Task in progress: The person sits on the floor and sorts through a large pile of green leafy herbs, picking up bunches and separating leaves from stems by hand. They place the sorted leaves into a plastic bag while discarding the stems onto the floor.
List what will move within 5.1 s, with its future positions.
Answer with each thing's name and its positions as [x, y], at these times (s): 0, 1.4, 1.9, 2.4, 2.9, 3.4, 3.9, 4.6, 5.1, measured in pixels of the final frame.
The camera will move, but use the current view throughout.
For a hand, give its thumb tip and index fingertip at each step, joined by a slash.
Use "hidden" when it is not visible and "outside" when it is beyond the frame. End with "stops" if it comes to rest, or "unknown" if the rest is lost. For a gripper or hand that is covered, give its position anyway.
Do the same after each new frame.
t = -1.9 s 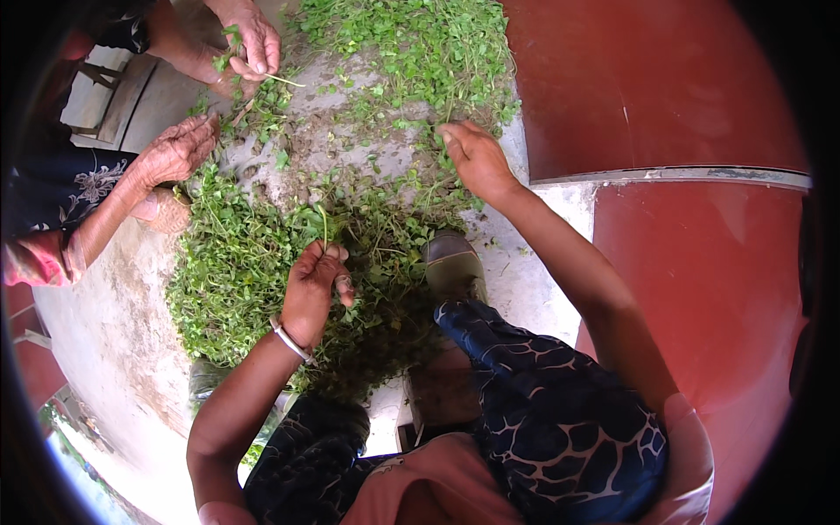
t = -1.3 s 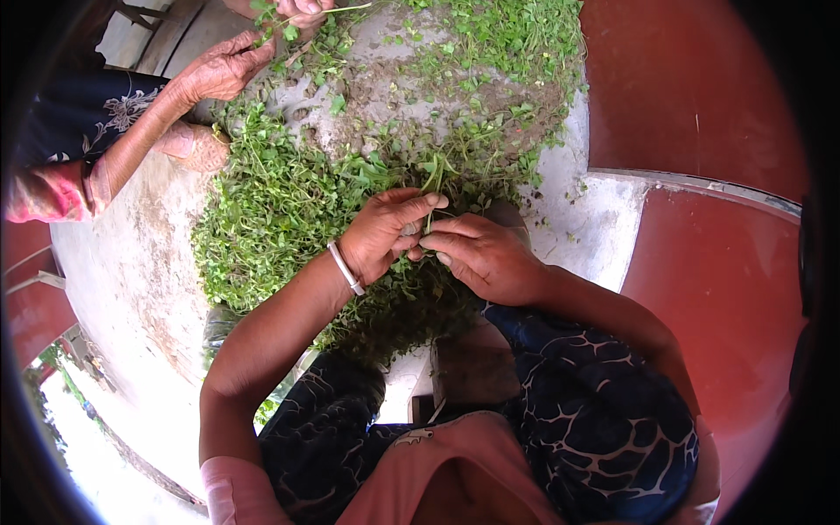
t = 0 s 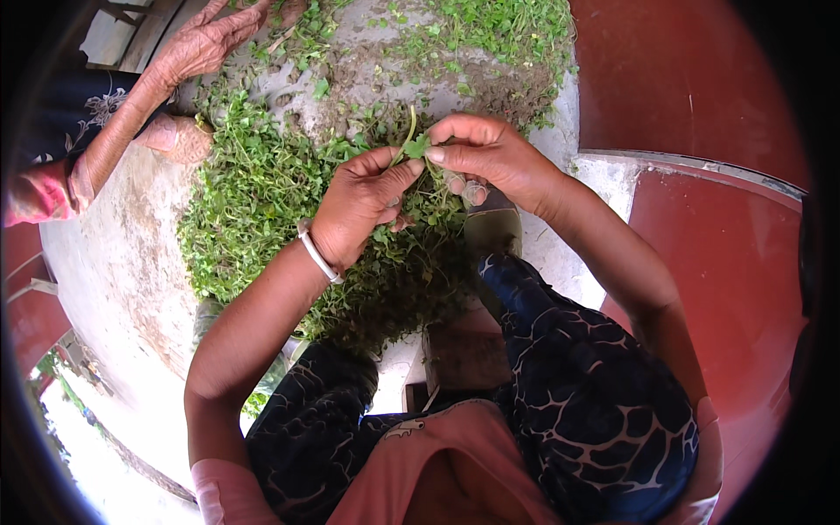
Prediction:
bunch of green herb stems: [387, 176] [381, 181] [380, 184] [359, 195] [350, 198] [374, 173] [417, 178] [376, 174] [329, 179]
small leafy herb sprig: [420, 151] [410, 185] [412, 196] hidden hidden hidden hidden hidden hidden
curved herb sprig with broad leaves: hidden hidden hidden [465, 148] [477, 134] [495, 147] [470, 166] [447, 183] [393, 205]
left hand: [420, 167]/[425, 165] [412, 181]/[413, 184] [397, 183]/[403, 184] [367, 178]/[376, 191] [381, 185]/[373, 190] [412, 157]/[418, 157] [454, 180]/[453, 176] [392, 169]/[398, 165] [337, 149]/[344, 165]
right hand: [434, 154]/[427, 151] [423, 157]/[420, 165] [425, 198]/[422, 198] [488, 150]/[499, 144] [522, 114]/[521, 119] [533, 124]/[525, 123] [493, 136]/[482, 137] [494, 160]/[491, 158] [479, 202]/[475, 184]

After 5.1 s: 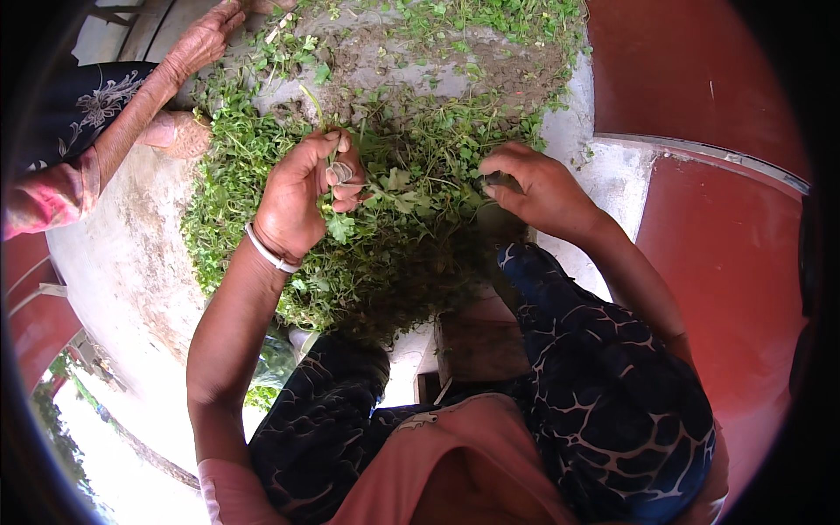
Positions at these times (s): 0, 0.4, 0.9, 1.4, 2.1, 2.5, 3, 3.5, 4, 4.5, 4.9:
bunch of green herb stems: [331, 168] [364, 179] [363, 188] [373, 186] [313, 181] [318, 203] [335, 203] [347, 197] [397, 172] [410, 177] [380, 174]
long branching herb sprig: hidden hidden hidden hidden hidden hidden [476, 124] [487, 139] [453, 184] [445, 198] [414, 208]
left hand: [338, 137]/[347, 153] [374, 148]/[382, 168] [372, 153]/[383, 160] [384, 154]/[393, 170] [305, 138]/[325, 163] [324, 161]/[341, 181] [361, 176]/[356, 189] [375, 164]/[378, 176] [432, 159]/[437, 159] [443, 170]/[449, 173] [394, 156]/[399, 155]
right hand: [492, 189]/[487, 169] [414, 182]/[395, 178] [409, 198]/[402, 197] [420, 186]/[413, 188] [476, 178]/[476, 166] [506, 115]/[493, 95] [497, 124]/[502, 113] [495, 97]/[499, 95] [468, 137]/[478, 134] [463, 153]/[464, 146] [485, 133]/[494, 128]

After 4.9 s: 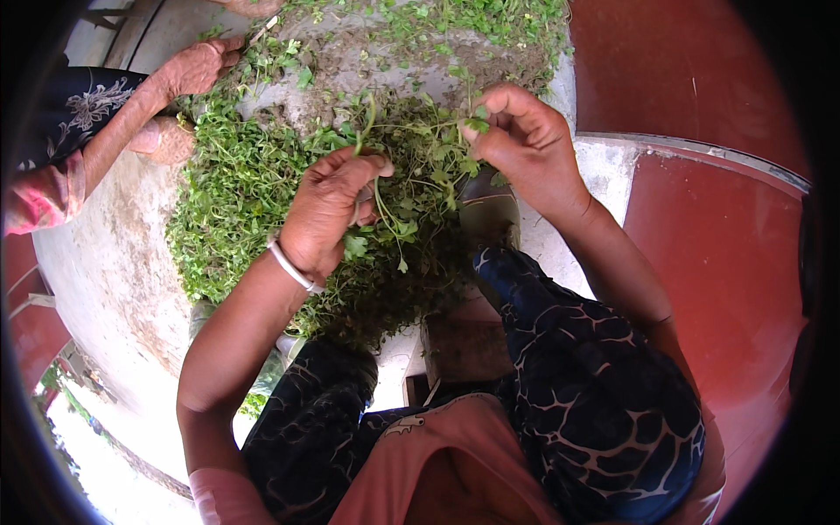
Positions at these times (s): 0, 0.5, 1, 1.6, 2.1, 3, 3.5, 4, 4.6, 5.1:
bunch of green herb stems: [362, 177] [279, 220] [270, 221] [281, 226] [307, 227] [348, 198] [431, 159] [446, 191] [374, 139] [398, 157]
loose clump of green herbs: hidden [479, 8] [479, 8] outside [480, 64] [473, 57] stops
tangled herb sprig with wilted leaves: hidden hidden hidden hidden hidden [504, 127] [486, 168] [496, 188] [504, 153] [527, 145]
left hand: [375, 159]/[381, 158] [273, 180]/[289, 199] [267, 183]/[281, 198] [282, 184]/[294, 199] [313, 197]/[322, 205] [381, 190]/[381, 186] [450, 163]/[459, 126] [437, 196]/[459, 161] [409, 131]/[412, 137] [444, 153]/[437, 147]
right hand: [466, 134]/[475, 129] [475, 145]/[492, 98] [391, 269]/[367, 241] [478, 38]/[483, 18] [505, 148]/[494, 126] [516, 136]/[523, 134] [497, 161]/[494, 158] [490, 171]/[480, 162] [528, 139]/[517, 132] [570, 128]/[555, 125]

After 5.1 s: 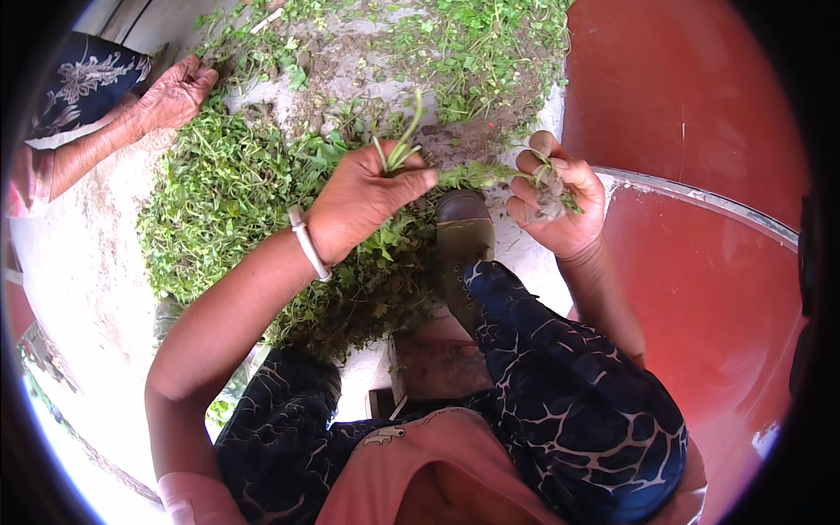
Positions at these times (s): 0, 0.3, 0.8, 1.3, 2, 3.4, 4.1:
bunch of green herb stems: [388, 175] [428, 202] [369, 201] [347, 196] [331, 215] [326, 210] [278, 194]
tangled herb sprig with wilted leaves: [518, 177] [517, 196] [467, 187] [427, 205] [432, 218] [388, 205] [382, 207]
left hand: [435, 176]/[428, 168] [472, 220]/[479, 191] [410, 203]/[408, 204] [379, 193]/[381, 194] [359, 208]/[362, 190] [364, 191]/[372, 192] [303, 161]/[315, 171]
right hand: [562, 165]/[548, 160] [575, 184]/[549, 175] [532, 164]/[519, 156] [464, 229]/[461, 215] [456, 231]/[453, 235] [399, 225]/[399, 199] [419, 209]/[417, 211]

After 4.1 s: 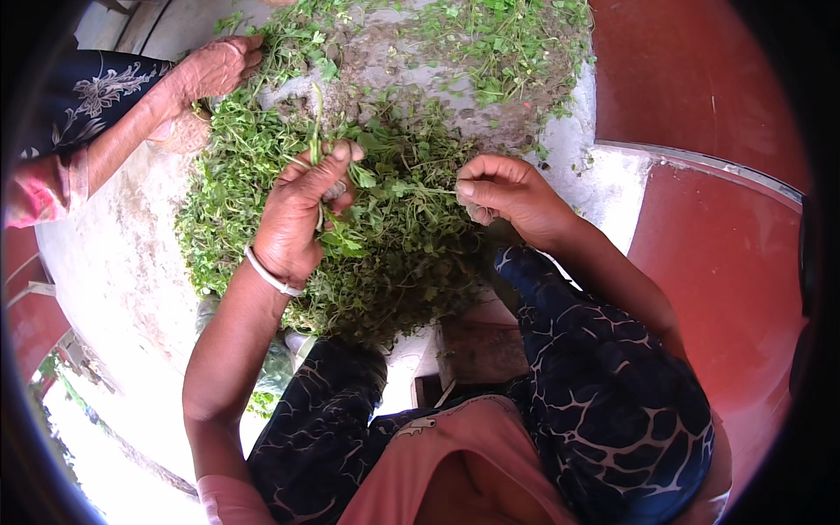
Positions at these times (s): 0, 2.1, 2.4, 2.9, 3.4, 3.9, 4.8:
bunch of green herb stems: [322, 181] [372, 206] [389, 215] [403, 198] [375, 210] [357, 218] [373, 197]
thin leafy herb sprig: hidden [521, 117] [511, 133] [449, 179] [439, 199] [397, 250] [446, 195]
left hand: [346, 147]/[358, 157] [401, 178]/[390, 195] [430, 207]/[427, 209] [436, 175]/[441, 182] [394, 186]/[400, 193] [371, 188]/[379, 202] [392, 169]/[400, 181]
right hand: [464, 189]/[462, 192] [528, 127]/[533, 120] [525, 130]/[527, 126] [471, 201]/[469, 195] [488, 177]/[483, 169] [449, 156]/[457, 150] [475, 166]/[454, 142]

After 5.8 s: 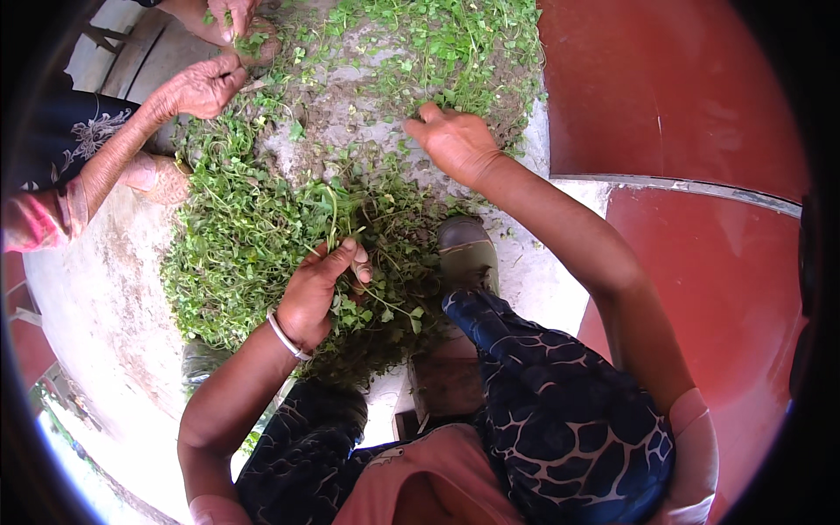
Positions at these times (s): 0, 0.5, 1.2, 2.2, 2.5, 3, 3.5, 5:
bunch of green herb stems: [336, 265] [324, 267] [349, 239] [330, 259] [351, 260] [383, 282] [364, 264] [345, 258]
small leafy herb sprig: [409, 138] [427, 153] [459, 162] hidden hidden hidden hidden hidden
slender herb stem with few leaves: hidden hidden hidden [428, 208] [431, 184] [395, 261] [397, 275] [398, 306]
left hand: [353, 240]/[359, 257] [341, 241]/[349, 253] [373, 205]/[381, 215] [347, 225]/[356, 239] [372, 229]/[381, 244] [412, 243]/[416, 272] [383, 258]/[389, 266] [369, 243]/[373, 251]
right hand: [435, 139]/[424, 131] [450, 144]/[450, 142] [474, 158]/[472, 153] [448, 213]/[447, 207] [435, 224]/[441, 217] [433, 254]/[430, 246] [426, 268]/[419, 257] [470, 139]/[463, 136]

